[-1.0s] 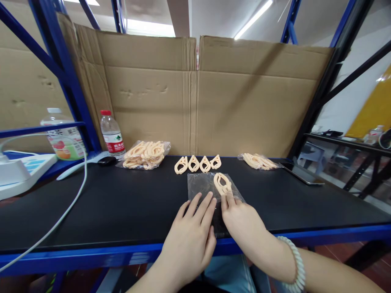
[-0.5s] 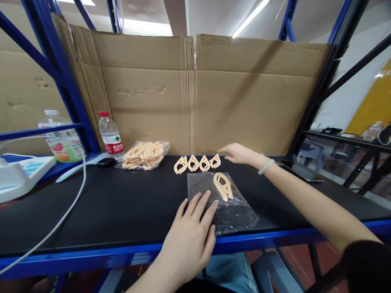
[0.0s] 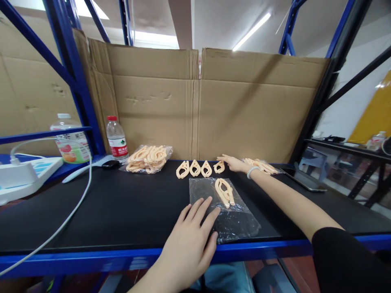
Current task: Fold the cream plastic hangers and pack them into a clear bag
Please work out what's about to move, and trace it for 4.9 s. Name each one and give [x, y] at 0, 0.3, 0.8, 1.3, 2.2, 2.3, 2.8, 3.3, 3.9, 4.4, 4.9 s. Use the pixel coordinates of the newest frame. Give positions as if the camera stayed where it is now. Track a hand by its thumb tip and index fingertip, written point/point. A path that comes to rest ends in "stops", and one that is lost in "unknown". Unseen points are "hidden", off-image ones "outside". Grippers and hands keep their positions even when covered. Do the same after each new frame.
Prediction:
cream folding hanger: [219, 167] [220, 168] [222, 170] [227, 173] [262, 215] [270, 213] [228, 230] [203, 192] stops
cream folding hanger: [206, 169] [206, 169] [206, 169] [206, 169] [206, 169] [206, 169] [206, 169] [206, 169] [206, 169] [216, 172] [218, 172]
right hand: [230, 165]/[217, 161] [224, 163]/[218, 164] [228, 167]/[225, 168] [242, 178]/[232, 176] [296, 256]/[276, 237] [301, 247]/[287, 231] [265, 286]/[236, 265] [221, 231]/[208, 216] [210, 164]/[201, 163] [223, 170]/[216, 170] [228, 169]/[222, 171]

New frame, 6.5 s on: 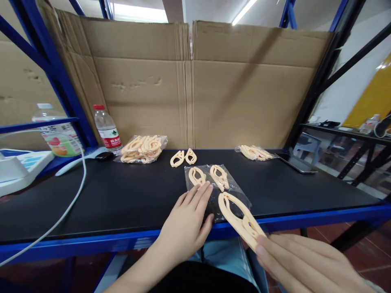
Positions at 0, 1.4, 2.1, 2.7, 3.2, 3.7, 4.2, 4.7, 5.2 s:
cream folding hanger: [191, 157] [191, 157] [190, 157] [222, 163] [250, 197] [259, 212] [206, 183] [209, 180] [209, 180]

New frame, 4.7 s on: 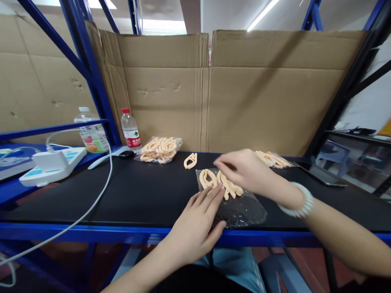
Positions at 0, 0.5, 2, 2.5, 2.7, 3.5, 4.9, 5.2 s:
clear plastic bag: [230, 198] [230, 198] [230, 197] [226, 193] [227, 193] [226, 192] [228, 198] [249, 186]
cream folding hanger: [233, 187] [233, 187] [233, 187] [233, 187] [233, 187] [234, 186] [240, 195] [259, 174]
cream folding hanger: [208, 180] [208, 180] [208, 180] [208, 180] [208, 180] [210, 186] [212, 197] [234, 176]
cream folding hanger: [234, 185] [234, 185] [234, 185] [234, 185] [234, 185] [236, 183] [243, 193] [262, 172]
cream folding hanger: [225, 186] [225, 186] [225, 186] [225, 186] [225, 186] [227, 186] [232, 197] [252, 175]
cream folding hanger: [191, 161] [193, 162] hidden [227, 181] [225, 178] [227, 183] [234, 194] [252, 174]
left hand: [222, 222]/[228, 191] [224, 224]/[229, 194] [223, 223]/[229, 192] [222, 221]/[228, 189] [222, 221]/[228, 189] [200, 203]/[206, 205] [205, 220]/[209, 222] [219, 184]/[221, 193]
right hand: [220, 165]/[218, 172] [201, 160]/[194, 159] unknown

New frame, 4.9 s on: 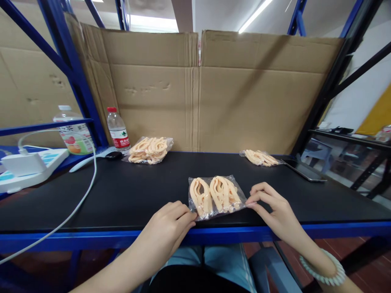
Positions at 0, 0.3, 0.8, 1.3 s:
clear plastic bag: [217, 197] [237, 185] [255, 155] [258, 153]
cream folding hanger: [228, 194] [247, 173] [263, 156] hidden
cream folding hanger: [201, 197] [224, 175] [243, 157] hidden
cream folding hanger: [230, 191] [249, 171] [265, 154] hidden
cream folding hanger: [219, 196] [240, 175] [257, 157] hidden
cream folding hanger: [222, 193] [241, 173] [259, 154] hidden
left hand: [193, 221]/[198, 222] [207, 184]/[210, 193] [239, 140]/[238, 143] unknown
right hand: [250, 201]/[249, 206] [269, 176]/[265, 181] [267, 135]/[265, 138] [267, 140]/[269, 142]

